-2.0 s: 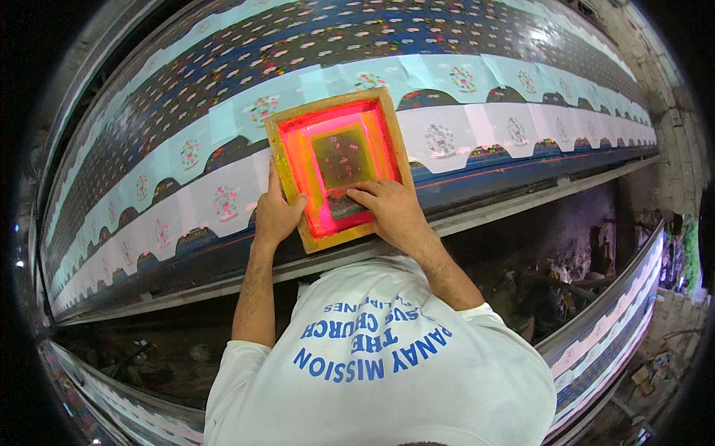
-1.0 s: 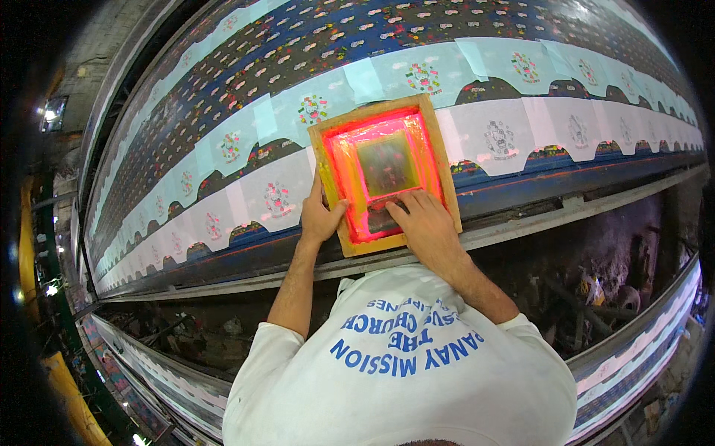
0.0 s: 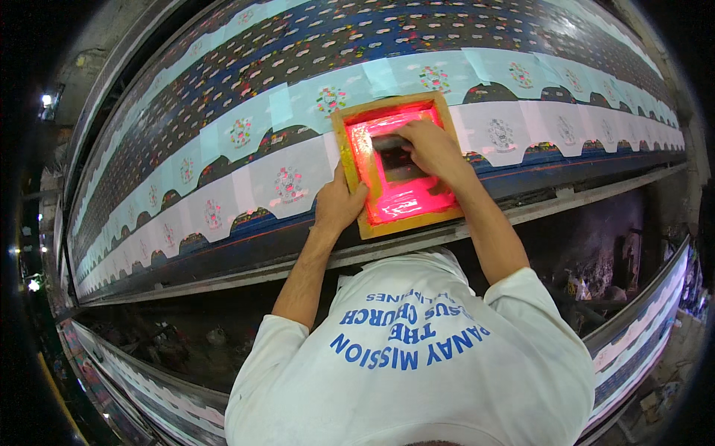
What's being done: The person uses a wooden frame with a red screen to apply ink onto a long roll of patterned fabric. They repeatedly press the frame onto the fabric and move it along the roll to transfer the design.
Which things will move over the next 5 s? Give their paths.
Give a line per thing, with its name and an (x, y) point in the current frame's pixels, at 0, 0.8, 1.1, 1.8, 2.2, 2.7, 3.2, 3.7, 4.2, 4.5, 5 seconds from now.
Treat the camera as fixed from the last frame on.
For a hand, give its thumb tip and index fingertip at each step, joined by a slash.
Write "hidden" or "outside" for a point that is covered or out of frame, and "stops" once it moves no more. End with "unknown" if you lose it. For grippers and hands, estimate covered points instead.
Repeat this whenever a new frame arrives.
wooden printing screen with pink ink: (400, 164) (424, 151) (482, 148) (491, 149) (497, 148) (498, 150) (534, 139) (551, 141) (556, 143) stops
small dark squeegee: (394, 145) (438, 189) (498, 179) (508, 180) (498, 119) (507, 174) (545, 163) (569, 163) (565, 152) (558, 114) (571, 163)
left hand: (364, 186)/(341, 153) (391, 177)/(354, 134) (452, 165)/(420, 122) (461, 165)/(433, 121) (466, 163)/(434, 124) (468, 166)/(435, 126) (509, 153)/(484, 109) (532, 153)/(513, 113) (536, 152)/(513, 113) stops
right hand: (409, 146)/(393, 134) (458, 205)/(444, 177) (512, 193)/(501, 169) (525, 191)/(512, 172) (515, 121)/(500, 107) (524, 183)/(508, 163) (557, 178)/(548, 155) (578, 175)/(571, 155) (576, 163)/(568, 145) (568, 120)/(558, 106) (582, 171)/(572, 155)

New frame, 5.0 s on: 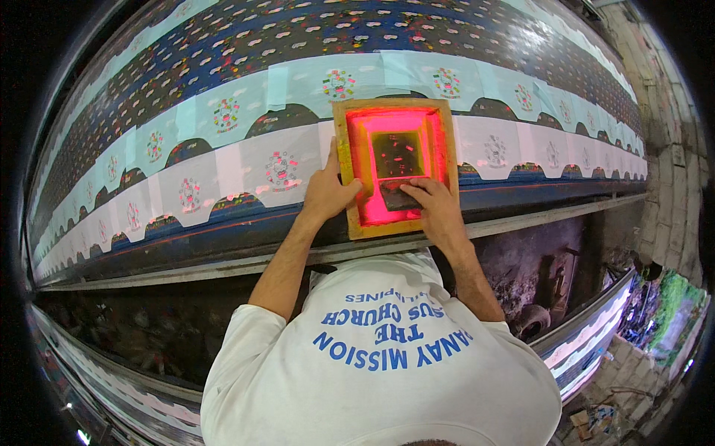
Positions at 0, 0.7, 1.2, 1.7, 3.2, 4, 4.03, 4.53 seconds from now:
wooden printing screen with pink ink: (397, 168) (479, 160) (479, 159) (482, 160) (485, 161) (492, 159) (496, 158) (537, 159)
small dark squeegee: (403, 195) (487, 186) (497, 182) (498, 155) (494, 125) (507, 191) (511, 190) (553, 185)
left hand: (357, 183)/(328, 138) (450, 172)/(427, 125) (452, 171)/(435, 130) (452, 169)/(432, 125) (457, 157)/(438, 126) (468, 170)/(447, 126) (473, 169)/(453, 125) (522, 166)/(509, 130)
right hand: (423, 206)/(405, 185) (500, 199)/(494, 178) (510, 191)/(502, 174) (511, 164)/(503, 147) (507, 135)/(499, 119) (522, 202)/(515, 182) (526, 201)/(519, 182) (559, 197)/(557, 180)

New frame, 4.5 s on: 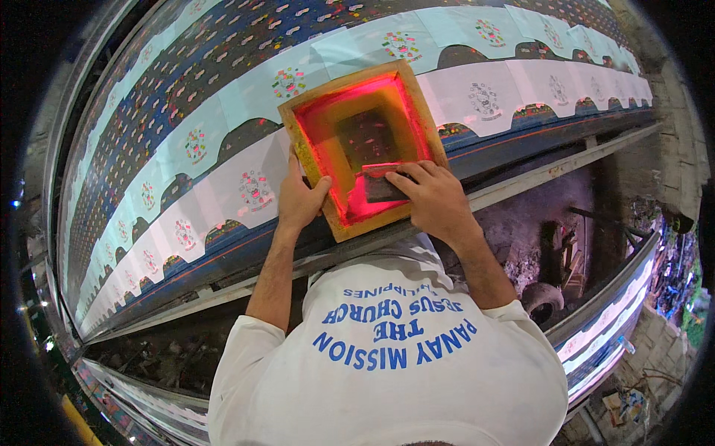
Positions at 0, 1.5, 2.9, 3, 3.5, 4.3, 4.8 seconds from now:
wooden printing screen with pink ink: (366, 149) (375, 149) (468, 112) (469, 113) (471, 114) (483, 114) (485, 110)
small dark squeegee: (385, 185) (367, 110) (491, 132) (488, 141) (468, 85) (484, 95) (506, 138)
left hand: (327, 176)/(294, 138) (338, 174)/(301, 139) (439, 135)/(411, 98) (438, 136)/(412, 100) (441, 134)/(412, 99) (454, 132)/(415, 102) (452, 129)/(428, 91)
right hand: (411, 198)/(392, 174) (388, 116)/(368, 103) (508, 153)/(501, 131) (506, 157)/(498, 137) (486, 91)/(469, 77) (505, 102)/(489, 86) (527, 151)/(512, 129)

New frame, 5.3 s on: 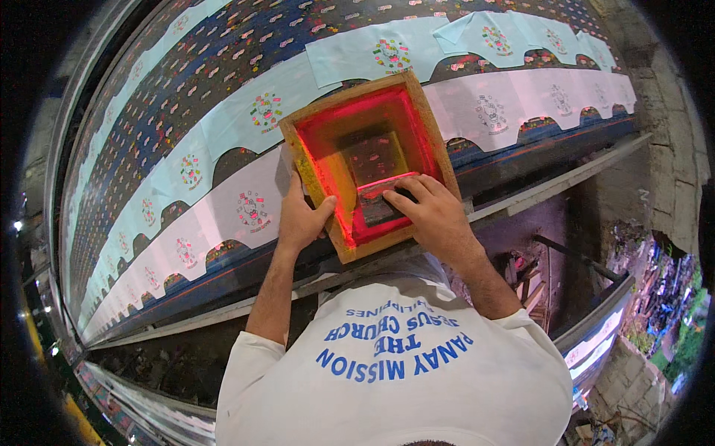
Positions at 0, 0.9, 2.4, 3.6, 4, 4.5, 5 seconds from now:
wooden printing screen with pink ink: (371, 165) (373, 165) (471, 126) (479, 126) (485, 126) (487, 125) (527, 109)
small dark squeegee: (384, 203) (378, 177) (491, 163) (483, 99) (483, 99) (502, 155) (546, 142)
left hand: (328, 198)/(306, 165) (332, 193)/(308, 165) (438, 147)/(413, 126) (450, 142)/(427, 119) (454, 140)/(429, 122) (452, 138)/(426, 118) (503, 118)/(480, 89)
right hand: (408, 215)/(389, 193) (407, 184)/(383, 168) (512, 177)/(497, 153) (500, 107)/(487, 89) (499, 106)/(487, 93) (521, 168)/(506, 147) (558, 153)/(551, 133)

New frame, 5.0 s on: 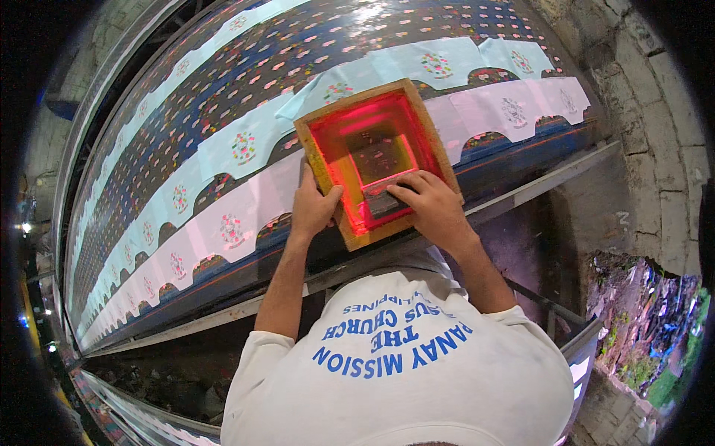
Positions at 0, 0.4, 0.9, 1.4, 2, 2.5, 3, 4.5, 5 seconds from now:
wooden printing screen with pink ink: (378, 163) (421, 153) (422, 152) (426, 150) (426, 152) (423, 148) (481, 126) (503, 124) (509, 124)
small dark squeegee: (389, 198) (437, 185) (438, 176) (413, 114) (444, 182) (439, 182) (508, 155) (502, 102) (520, 139)
left hand: (338, 183)/(317, 158) (387, 172)/(363, 144) (387, 171)/(363, 142) (390, 168)/(364, 144) (390, 167)/(358, 149) (383, 166)/(357, 134) (452, 145)/(421, 107) (478, 138)/(449, 98) (487, 136)/(453, 100)
right hand: (413, 207)/(391, 187) (457, 195)/(443, 174) (459, 181)/(441, 165) (429, 116)/(413, 106) (463, 186)/(443, 170) (460, 189)/(440, 172) (522, 164)/(511, 146) (514, 105)/(504, 94) (534, 143)/(521, 130)

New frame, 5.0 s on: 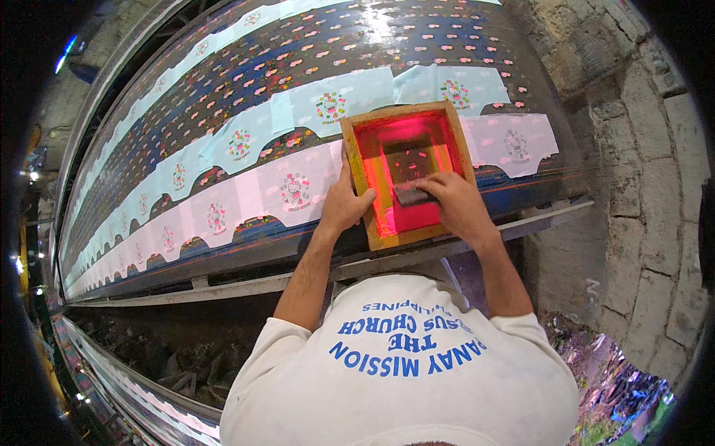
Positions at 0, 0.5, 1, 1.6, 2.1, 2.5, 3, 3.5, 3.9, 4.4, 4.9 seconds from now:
wooden printing screen with pink ink: (410, 174) (424, 163) (507, 158) (503, 160) (508, 156) (513, 156) (544, 135) (549, 166) (537, 193) (547, 169) (554, 178)
small dark squeegee: (417, 194) (434, 199) (518, 188) (519, 181) (506, 131) (527, 182) (563, 154) (565, 167) (554, 186) (561, 157) (568, 165)
left hand: (373, 188)/(343, 145) (384, 179)/(356, 132) (479, 171)/(454, 125) (477, 175)/(452, 137) (482, 166)/(453, 131) (485, 171)/(449, 138) (523, 157)/(484, 127) (548, 206)/(507, 205) (543, 239)/(505, 258) (563, 212)/(540, 242) (566, 217)/(540, 244)
right hand: (438, 199)/(421, 182) (455, 212)/(442, 189) (533, 207)/(525, 178) (532, 195)/(523, 169) (522, 141)/(512, 126) (544, 196)/(534, 172) (567, 163)/(566, 143) (573, 169)/(567, 152) (559, 179)/(552, 170) (561, 146)/(554, 143) (569, 153)/(562, 152)

